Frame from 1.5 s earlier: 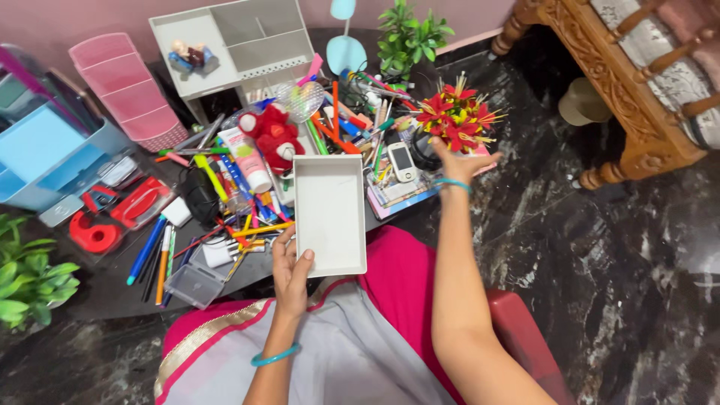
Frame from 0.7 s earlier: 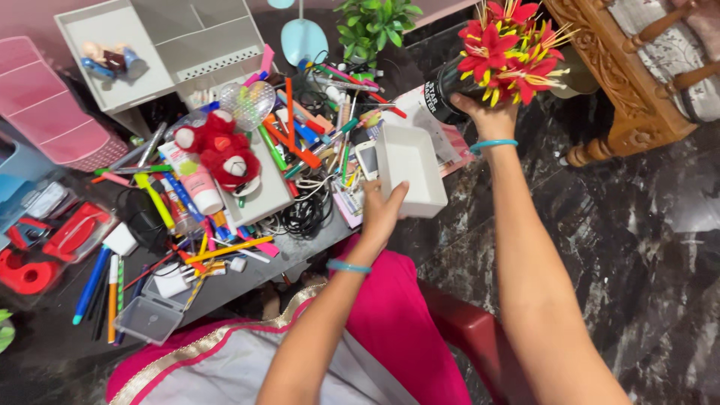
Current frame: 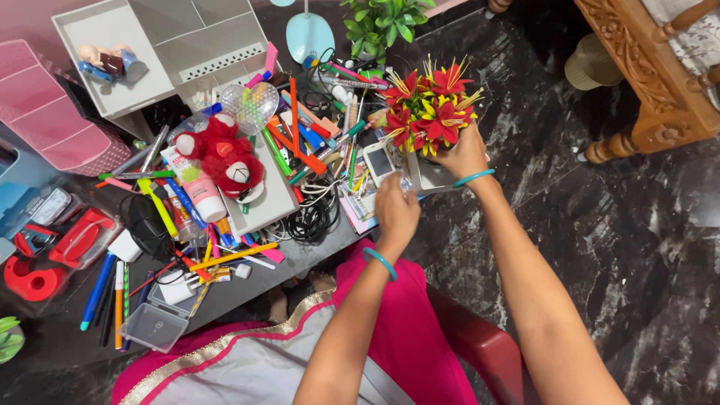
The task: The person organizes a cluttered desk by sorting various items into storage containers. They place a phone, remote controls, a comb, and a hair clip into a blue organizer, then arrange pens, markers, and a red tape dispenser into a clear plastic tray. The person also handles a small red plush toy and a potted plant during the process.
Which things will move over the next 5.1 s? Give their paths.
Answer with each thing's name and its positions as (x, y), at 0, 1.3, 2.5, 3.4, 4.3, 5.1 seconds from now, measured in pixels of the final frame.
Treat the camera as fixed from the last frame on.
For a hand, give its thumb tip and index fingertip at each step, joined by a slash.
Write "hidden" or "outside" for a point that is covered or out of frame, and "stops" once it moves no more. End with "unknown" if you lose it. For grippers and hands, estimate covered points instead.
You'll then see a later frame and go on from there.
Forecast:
small white mobile phone: (380, 164) (383, 199) (44, 139) (63, 149) stops
left hand: (410, 193)/(397, 174) (374, 233)/(373, 203) (46, 291)/(41, 279) (29, 297)/(31, 279) (29, 294)/(30, 279) (44, 284)/(43, 271)
right hand: (423, 153)/(451, 111) (383, 218)/(380, 196) (48, 142)/(24, 125) (78, 131)/(57, 120) (152, 161)/(142, 155) (190, 219)/(182, 181)

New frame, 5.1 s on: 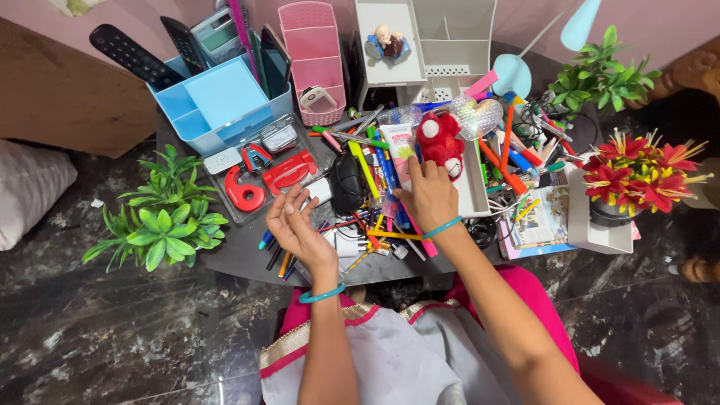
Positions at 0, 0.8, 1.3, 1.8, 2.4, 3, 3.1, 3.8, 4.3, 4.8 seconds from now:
red plush teddy bear: (440, 143) (440, 143) (444, 149) (398, 214) (389, 187) (382, 199) (383, 201) (376, 213) (387, 219) (385, 216)
clear heart-shaped plastic case: (476, 116) (476, 116) (476, 116) (476, 116) (466, 116) (444, 146) (449, 165) (459, 179) (466, 190) (466, 190)
small pale toy hat with pink bow: hidden hidden hidden hidden (460, 112) (382, 177) (387, 183) (395, 214) (415, 235) (401, 253)
left hand: (289, 207)/(284, 196) (378, 206)/(371, 194) (377, 198)/(376, 188) (395, 220)/(393, 197) (366, 203)/(373, 178) (377, 220)/(366, 182) (375, 221)/(372, 186) (381, 217)/(383, 193) (394, 222)/(399, 206) (386, 215)/(383, 209)
right hand: (399, 193)/(412, 159) (420, 191)/(436, 178) (453, 179)/(466, 162) (443, 211)/(427, 193) (461, 130)/(488, 94) (458, 152)/(459, 132) (461, 152)/(459, 145) (476, 147)/(482, 149) (436, 224)/(426, 213) (428, 264)/(421, 253)

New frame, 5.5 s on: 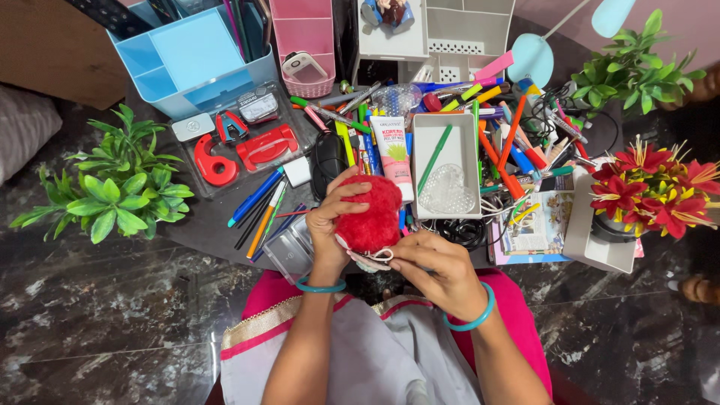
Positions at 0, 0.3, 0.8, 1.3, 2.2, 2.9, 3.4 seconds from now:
red plush teddy bear: (368, 214) (368, 216) (367, 213) (387, 226) (398, 238) (378, 205) (345, 100)
small pale toy hat with pink bow: (370, 260) (365, 263) (376, 270) (494, 220) (441, 239) (410, 208) (385, 69)
left hand: (370, 213)/(367, 208) (366, 215)/(367, 211) (360, 204)/(364, 198) (356, 224)/(367, 199) (370, 228)/(387, 207) (357, 210)/(371, 183) (327, 176)/(277, 128)
right hand: (397, 264)/(391, 251) (390, 283)/(387, 260) (401, 267)/(397, 253) (504, 223)/(495, 218) (456, 236)/(443, 233) (418, 239)/(435, 177) (383, 114)/(395, 36)

